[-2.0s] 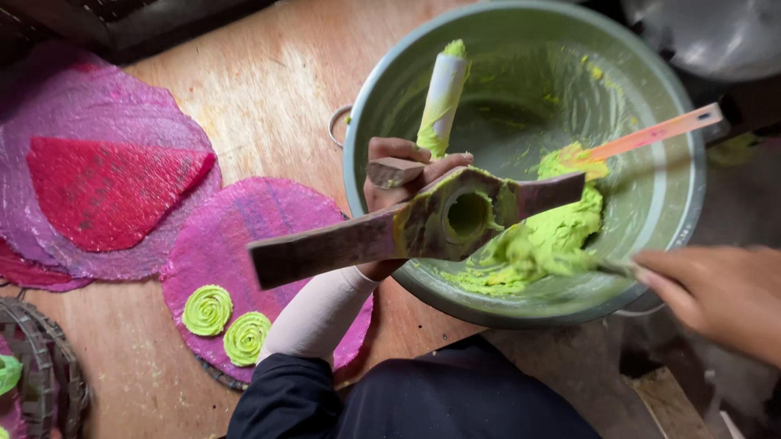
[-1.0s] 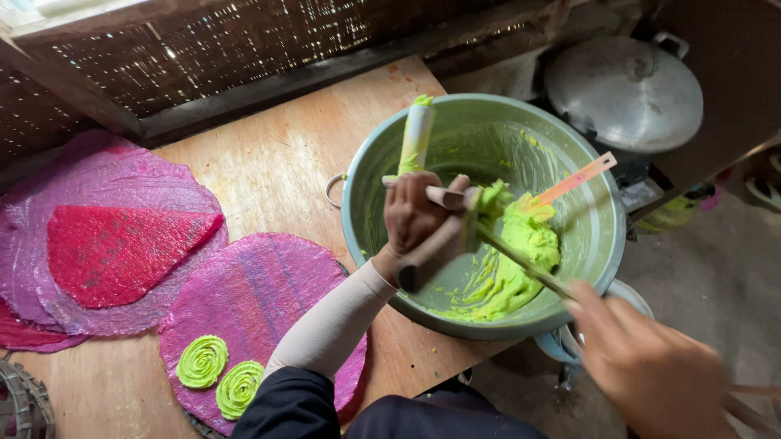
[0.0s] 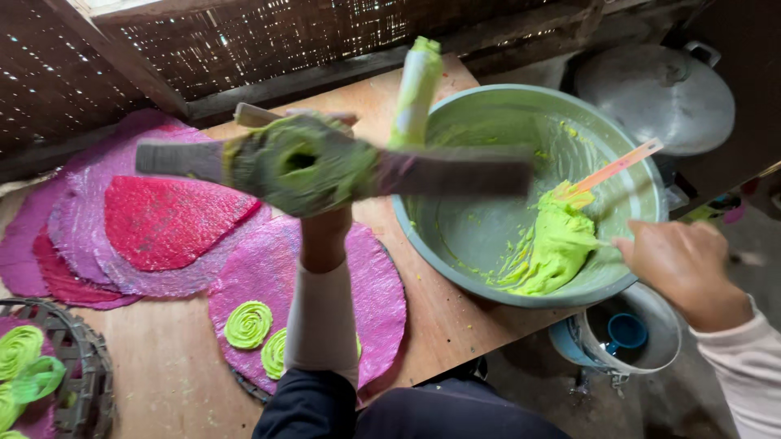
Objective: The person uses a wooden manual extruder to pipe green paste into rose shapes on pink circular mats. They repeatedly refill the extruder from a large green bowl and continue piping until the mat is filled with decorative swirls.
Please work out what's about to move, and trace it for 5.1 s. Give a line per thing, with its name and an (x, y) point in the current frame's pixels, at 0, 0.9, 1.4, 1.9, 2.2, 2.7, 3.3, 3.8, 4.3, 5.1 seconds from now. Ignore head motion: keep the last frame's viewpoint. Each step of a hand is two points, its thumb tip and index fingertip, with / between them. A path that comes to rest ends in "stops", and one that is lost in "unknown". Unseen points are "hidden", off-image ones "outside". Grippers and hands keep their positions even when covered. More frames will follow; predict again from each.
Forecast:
wooden extruder barrel with orange nozzle: (303, 165) (272, 319) (313, 333) (304, 270) (275, 276) (302, 277) (274, 290) (259, 292) (248, 290) (291, 270)
wooden plunger with white rod: (405, 134) (387, 271) (334, 298) (337, 232) (348, 234) (320, 250) (293, 257) (281, 260) (270, 264) (312, 246)
left hand: (346, 163)/(336, 129) (295, 317)/(274, 299) (327, 342)/(315, 331) (282, 314)/(292, 258) (118, 243)/(172, 186) (175, 253)/(192, 227) (121, 264)/(151, 231) (108, 268)/(137, 235) (95, 270)/(121, 229) (189, 228)/(216, 209)
right hand: (612, 242)/(626, 228) (390, 274)/(378, 230) (344, 347)/(332, 267) (359, 259)/(351, 276) (368, 248)/(369, 266) (404, 251)/(413, 259) (383, 253)/(393, 256) (369, 261)/(390, 261) (353, 267)/(374, 260) (340, 266)/(360, 262)

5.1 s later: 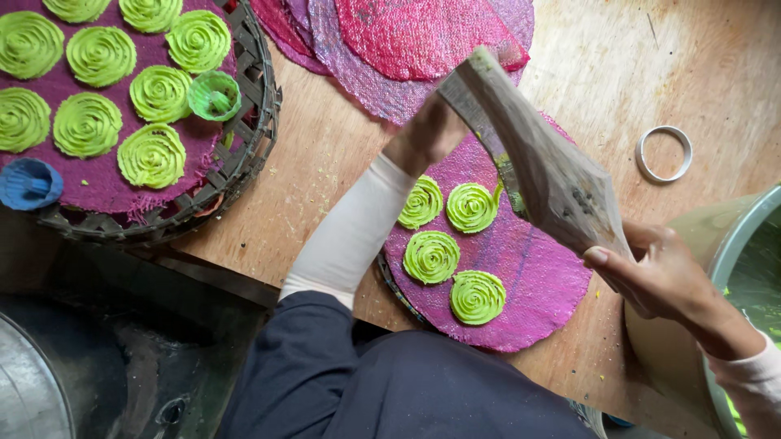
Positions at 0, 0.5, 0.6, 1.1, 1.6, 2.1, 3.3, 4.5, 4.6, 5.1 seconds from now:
wooden extruder barrel with orange nozzle: (510, 183) (503, 175) (504, 175) (516, 164) (497, 155) (475, 145) (467, 147) (483, 150) (480, 148) hidden
wooden plunger with white rod: (561, 185) (556, 182) (559, 179) (572, 173) (564, 159) (513, 125) (515, 126) (520, 130) (516, 127) (521, 112)
left hand: (489, 50)/(524, 43) (501, 147)/(507, 139) (491, 166)/(490, 176) (472, 183)/(463, 181) (365, 26)/(448, 1) (353, 3)/(391, 21) outside/(362, 24) (472, 62)/(484, 87) (477, 100)/(481, 101) (444, 113)/(450, 114)
right hand: (586, 249)/(591, 249) (581, 243)/(588, 244) (583, 242)/(587, 237) (594, 242)/(592, 232) (599, 229)/(581, 223) (562, 155)/(555, 197) (566, 174)/(578, 190) (553, 170)/(558, 154) (550, 168)/(554, 147) (551, 157)/(559, 140)

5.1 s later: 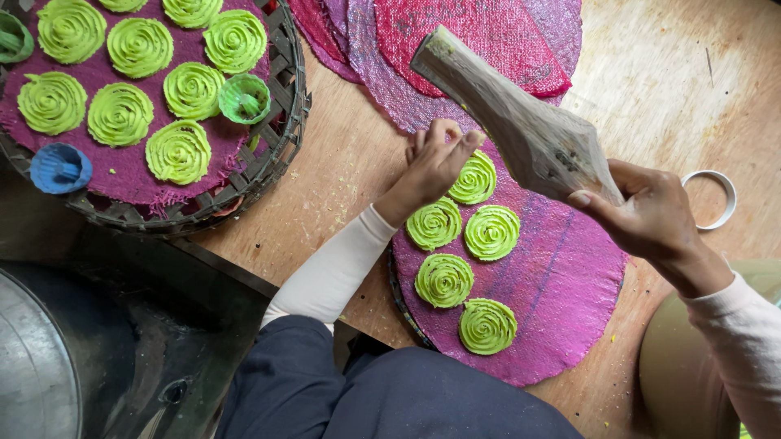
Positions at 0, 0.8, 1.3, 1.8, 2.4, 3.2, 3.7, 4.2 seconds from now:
wooden extruder barrel with orange nozzle: hidden hidden (582, 356) (588, 401) outside outside outside outside
wooden plunger with white rod: (549, 149) (555, 158) outside outside outside outside outside outside
left hand: (472, 141)/(477, 140) (495, 185)/(472, 117) (618, 404)/(657, 379) (557, 391)/(562, 374) outside outside outside outside
right hand: (574, 198)/(585, 181) (587, 223)/(591, 206) outside outside outside outside outside outside

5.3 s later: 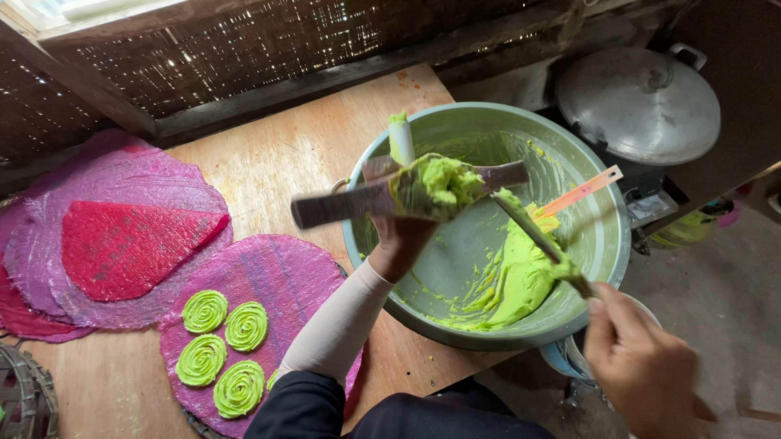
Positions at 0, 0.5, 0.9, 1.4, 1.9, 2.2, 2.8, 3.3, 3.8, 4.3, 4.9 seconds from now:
wooden extruder barrel with orange nozzle: (430, 189) (444, 196) (282, 191) (212, 282) (276, 370) (311, 386) (303, 265) (355, 214) (363, 282) (276, 311) (279, 315)
wooden plunger with white rod: (402, 149) (398, 157) (403, 205) (373, 361) (372, 347) (326, 370) (349, 253) (383, 206) (410, 281) (297, 282) (293, 287)
long wooden spatula: (561, 259) (510, 267) (563, 273) (596, 257) (596, 257) (596, 257) (596, 257) (596, 257) hidden hidden hidden
round pink mat on woven tray: (262, 332) (262, 332) (262, 332) (262, 332) (262, 332) (262, 332) (262, 332) (312, 322) (286, 308) stops
left hand: (450, 186)/(431, 163) (457, 190)/(442, 171) (332, 180)/(338, 185) (245, 283)/(272, 232) (295, 373)/(283, 355) (322, 406)/(312, 390) (204, 387)/(150, 384) (238, 380)/(224, 372) (174, 259)/(157, 233) (120, 305)/(153, 248) (168, 291)/(182, 273)
right hand: (597, 302)/(603, 284) (531, 306)/(533, 287) (559, 267)/(567, 250) (421, 328)/(333, 347) (357, 390)/(372, 285) (327, 433)/(323, 339) (333, 314)/(332, 310) (384, 263)/(367, 238) (428, 325)/(428, 319) (380, 271)/(394, 293) (346, 270)/(367, 300)

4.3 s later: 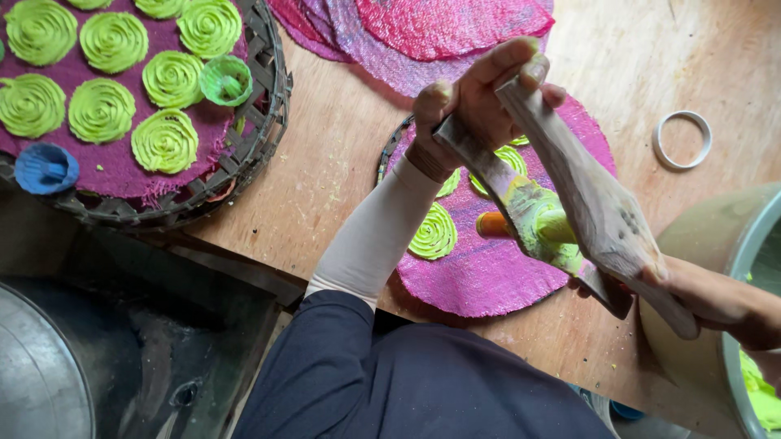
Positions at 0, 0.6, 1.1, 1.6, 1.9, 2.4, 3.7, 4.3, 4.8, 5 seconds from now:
wooden extruder barrel with orange nozzle: (537, 219) (528, 220) (528, 229) (518, 230) (506, 213) (519, 224) (541, 203) (523, 211) (513, 263) (496, 263)
wooden plunger with white rod: (604, 219) (578, 212) (586, 223) (577, 228) (563, 208) (571, 222) (596, 206) (593, 226) (552, 251) (534, 253)
left hand: (436, 84)/(537, 37) (453, 92)/(482, 81) (442, 87)/(484, 71) (416, 85)/(467, 66) (395, 63)/(449, 42) (425, 89)/(470, 71) (504, 208)/(500, 200) (427, 121)/(460, 75) (422, 134)/(462, 146) (414, 142)/(438, 158)
right hand: (653, 264)/(616, 279) (626, 233)/(599, 270) (637, 251)/(618, 282) (626, 254)/(617, 279) (613, 238)/(616, 249) (624, 250)/(620, 271) (616, 270)/(614, 252) (616, 303)/(603, 272) (591, 276)/(574, 309) (568, 276)/(561, 310)

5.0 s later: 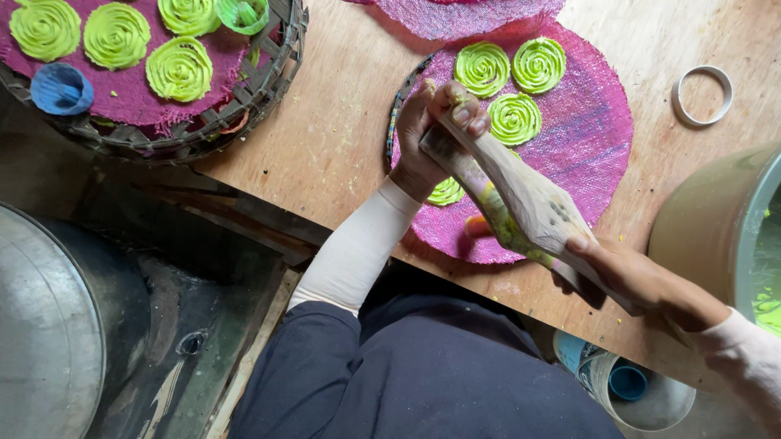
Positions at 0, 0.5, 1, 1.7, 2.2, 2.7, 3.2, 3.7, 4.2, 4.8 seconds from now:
wooden extruder barrel with orange nozzle: (503, 219) (504, 223) (499, 232) (506, 234) (514, 212) (539, 188) (542, 183) (569, 182) (610, 186) (609, 187)
wooden plunger with white rod: (543, 210) (552, 217) (547, 224) (557, 228) (562, 217) (586, 192) (590, 186) (623, 189) (657, 198) (655, 194)
round pink mat on woven tray: (512, 141) (512, 141) (512, 141) (512, 141) (512, 141) (512, 141) (512, 141) (512, 141) (502, 136) (494, 144)
left hand: (426, 85)/(450, 103) (398, 76)/(429, 104) (382, 82)/(409, 115) (405, 93)/(425, 130) (518, 177)/(523, 160) (493, 204)/(494, 191) (474, 238)/(468, 191) (437, 166)/(405, 111) (393, 143)/(383, 122) (388, 95)/(381, 82)
right hand: (575, 237)/(565, 273) (589, 246)/(593, 278) (586, 261)/(602, 283) (593, 264)/(607, 280) (595, 264)/(594, 266) (608, 240)/(599, 240) (615, 240)/(605, 233) (643, 268)/(607, 263) (667, 275)/(622, 283) (660, 275)/(609, 268)

